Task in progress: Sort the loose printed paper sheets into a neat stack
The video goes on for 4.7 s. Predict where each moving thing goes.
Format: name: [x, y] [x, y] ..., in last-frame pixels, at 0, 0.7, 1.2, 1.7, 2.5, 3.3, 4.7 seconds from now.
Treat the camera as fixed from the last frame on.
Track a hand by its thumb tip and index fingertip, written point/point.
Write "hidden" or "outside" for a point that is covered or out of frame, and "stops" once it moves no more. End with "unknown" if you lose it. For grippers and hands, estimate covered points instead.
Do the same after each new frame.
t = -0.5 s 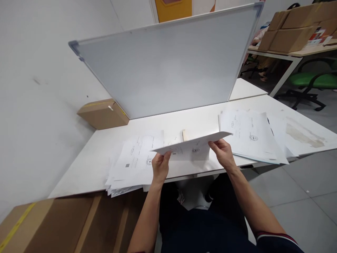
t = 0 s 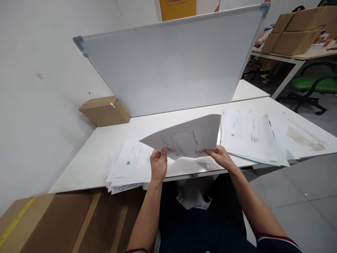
printed paper sheets with round seal: [185, 138] [197, 163] [199, 155] [204, 173] [208, 175] [210, 170] [250, 134]
left hand: [166, 148]/[166, 144] [176, 163]/[178, 159] [168, 154]/[167, 150] [186, 164]/[186, 169] [182, 152]/[181, 148] [181, 147]/[185, 139] [174, 165]/[175, 158]
right hand: [206, 150]/[203, 148] [235, 152]/[227, 155] [229, 149]/[225, 150] [221, 175]/[218, 178] [225, 177]/[219, 174] [226, 173]/[221, 170] [244, 147]/[245, 144]

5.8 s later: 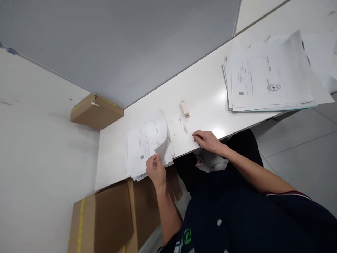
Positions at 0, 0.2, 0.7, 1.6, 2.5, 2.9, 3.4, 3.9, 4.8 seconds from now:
printed paper sheets with round seal: [152, 139] [155, 140] [179, 146] [179, 117] [185, 128] [190, 124] [210, 148] [218, 141] [219, 138]
left hand: [158, 156]/[158, 155] [162, 157]/[161, 158] [181, 164]/[177, 158] unknown
right hand: [195, 137]/[192, 137] [190, 137]/[188, 140] [193, 145]/[191, 147] [207, 116]/[201, 110] [217, 111]/[214, 118] [224, 109]/[222, 118] [224, 148]/[219, 148] [231, 141]/[226, 142] [230, 137]/[224, 138]

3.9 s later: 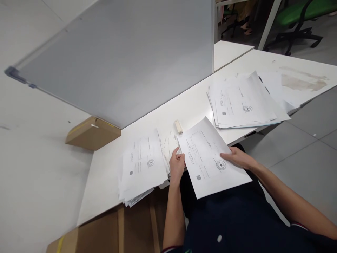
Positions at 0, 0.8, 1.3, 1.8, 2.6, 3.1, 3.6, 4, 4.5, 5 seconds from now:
printed paper sheets with round seal: [211, 156] [211, 151] [233, 107] [236, 103] stops
printed paper sheets with round seal: [142, 160] [142, 160] [142, 160] [142, 160] [144, 161] [177, 166] [185, 163] [192, 158] [192, 157] [177, 141]
left hand: [184, 154]/[179, 147] [179, 142]/[178, 133] [181, 157]/[178, 148] [163, 180]/[157, 172] [158, 175]/[159, 172] [196, 182]/[195, 180] [162, 177]/[169, 167] [168, 163]/[172, 156] [169, 162]/[171, 156] [160, 158]/[155, 150]
right hand: [221, 155]/[217, 156] [220, 152]/[216, 152] [247, 114]/[247, 116] [254, 101]/[255, 92] [193, 157]/[191, 156] [195, 161]/[197, 162] [212, 160]/[206, 159] [216, 147]/[213, 153] [214, 149]/[211, 151] [206, 142]/[202, 141]

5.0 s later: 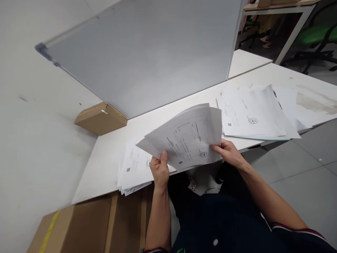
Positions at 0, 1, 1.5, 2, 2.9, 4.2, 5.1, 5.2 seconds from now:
printed paper sheets with round seal: [187, 138] [187, 138] [185, 134] [187, 145] [195, 142] [212, 157] [249, 109] [251, 110]
left hand: [165, 153]/[161, 144] [167, 145]/[158, 135] [160, 142]/[157, 134] [173, 154]/[168, 145] [163, 147]/[162, 146] [181, 140]/[184, 131] [180, 140]/[179, 131] [180, 140]/[180, 131]
right hand: [212, 146]/[208, 144] [203, 140]/[200, 138] [207, 138]/[203, 136] [218, 128]/[218, 134] [227, 135]/[226, 139] [226, 157]/[221, 156] [266, 114]/[268, 116] [268, 113]/[273, 113]

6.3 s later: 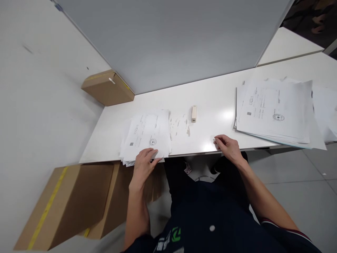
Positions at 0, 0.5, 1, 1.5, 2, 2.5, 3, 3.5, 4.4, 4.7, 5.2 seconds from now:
printed paper sheets with round seal: [144, 135] [157, 137] [189, 142] [202, 146] [200, 144] [198, 143] [195, 112] [200, 116] [195, 123] [211, 155] [216, 154]
left hand: [160, 158]/[159, 150] [168, 150]/[169, 148] [212, 167]/[212, 170] [172, 144]/[169, 137] [175, 140]/[178, 136] [180, 141]/[176, 135] [169, 129]/[167, 123] [179, 127]/[178, 121] [179, 129]/[178, 125] [188, 142]/[180, 133] [191, 140]/[186, 130]
right hand: [217, 140]/[214, 140] [212, 142]/[208, 143] [205, 147]/[203, 148] [220, 152]/[214, 149] [227, 150]/[220, 150] [221, 150]/[216, 150] [224, 129]/[220, 122] [215, 128]/[212, 124] [217, 137]/[215, 140] [225, 154]/[220, 151] [229, 154]/[225, 151]

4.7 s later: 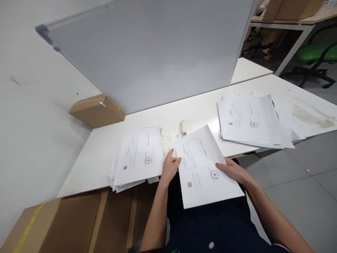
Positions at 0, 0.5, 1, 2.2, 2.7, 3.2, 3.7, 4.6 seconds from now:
printed paper sheets with round seal: [204, 166] [208, 164] [209, 160] [249, 116] [245, 119] stops
printed paper sheets with round seal: [138, 155] [138, 155] [138, 155] [138, 155] [138, 155] [138, 155] [139, 154] [176, 161]
left hand: [181, 156]/[173, 148] [184, 154]/[178, 144] [181, 143]/[179, 133] [181, 148]/[180, 138] [164, 174]/[161, 168] [160, 173]/[157, 166] [158, 171]/[158, 170] [200, 182]/[198, 180]
right hand: [217, 163]/[213, 161] [220, 163]/[217, 160] [221, 160]/[217, 157] [265, 118]/[266, 119] [226, 137]/[226, 132] [195, 156]/[193, 154] [195, 157]/[192, 156] [195, 163]/[198, 163]

